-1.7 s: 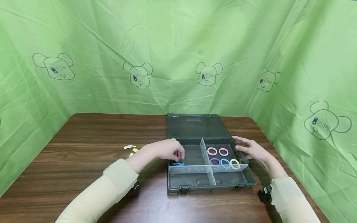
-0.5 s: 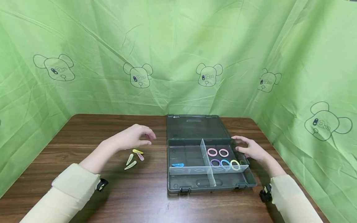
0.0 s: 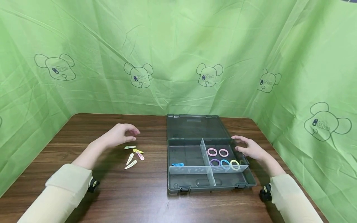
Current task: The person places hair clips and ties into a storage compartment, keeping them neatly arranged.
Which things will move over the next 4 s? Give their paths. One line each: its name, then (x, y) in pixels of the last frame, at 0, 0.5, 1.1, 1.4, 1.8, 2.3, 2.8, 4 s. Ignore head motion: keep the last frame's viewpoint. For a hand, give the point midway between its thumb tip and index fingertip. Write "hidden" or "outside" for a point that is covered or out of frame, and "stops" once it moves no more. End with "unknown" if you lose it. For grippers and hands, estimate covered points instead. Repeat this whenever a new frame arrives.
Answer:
pale peach hair clip: (130, 147) (130, 147) (130, 147) (130, 147) (130, 147) (131, 145) (136, 143) (164, 142)
left hand: (136, 137) (127, 144) (128, 149) (128, 149) (128, 147) (127, 146) (133, 143) (161, 142)

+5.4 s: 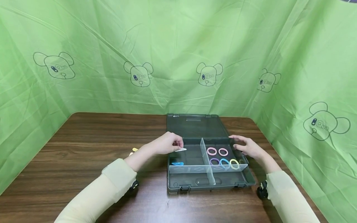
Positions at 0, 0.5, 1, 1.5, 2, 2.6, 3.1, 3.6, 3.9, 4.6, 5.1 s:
pale peach hair clip: (181, 150) (180, 156) (179, 158) stops
left hand: (180, 150) (179, 156) (178, 158) (177, 158) (176, 154) (164, 149) (149, 144) (139, 146) (136, 148) (135, 151) (134, 152)

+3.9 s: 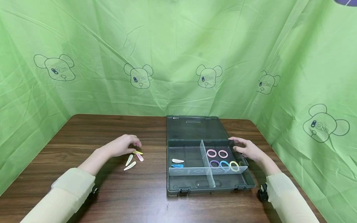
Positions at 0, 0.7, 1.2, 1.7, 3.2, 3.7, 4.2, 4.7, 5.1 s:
yellow hair clip: (138, 152) (137, 152) (137, 152) (137, 151) (155, 137) (166, 139) (175, 144) (179, 150) (178, 154)
left hand: (136, 150) (135, 153) (133, 153) (133, 153) (150, 138) (161, 140) (173, 145) (177, 150) (177, 154)

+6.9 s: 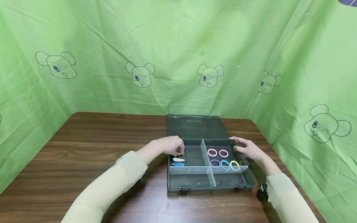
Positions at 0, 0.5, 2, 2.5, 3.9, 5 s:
pink hair clip: (141, 156) (141, 156) (141, 156) (141, 156) (142, 153) (152, 143)
left hand: (178, 155) (178, 155) (140, 147) (136, 154) (139, 154) (147, 145)

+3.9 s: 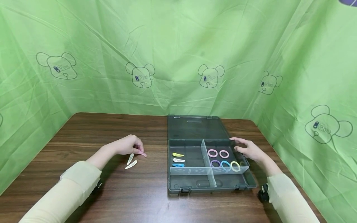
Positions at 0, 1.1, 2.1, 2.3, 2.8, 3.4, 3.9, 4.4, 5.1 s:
pink hair clip: (142, 154) (152, 144) (175, 142) (180, 144) (192, 150) (196, 159) (197, 165) stops
left hand: (140, 155) (147, 145) (171, 143) (177, 145) (188, 152) (194, 160) (195, 166) stops

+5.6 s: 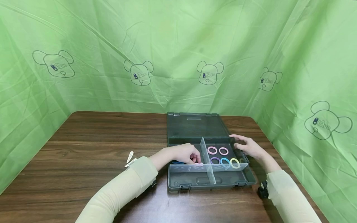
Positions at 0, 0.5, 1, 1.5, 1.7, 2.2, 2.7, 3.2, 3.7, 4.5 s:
left hand: (197, 166) (194, 160) (184, 152) (170, 148) (161, 148) (141, 148) (130, 151) (129, 156) (128, 157) (132, 153)

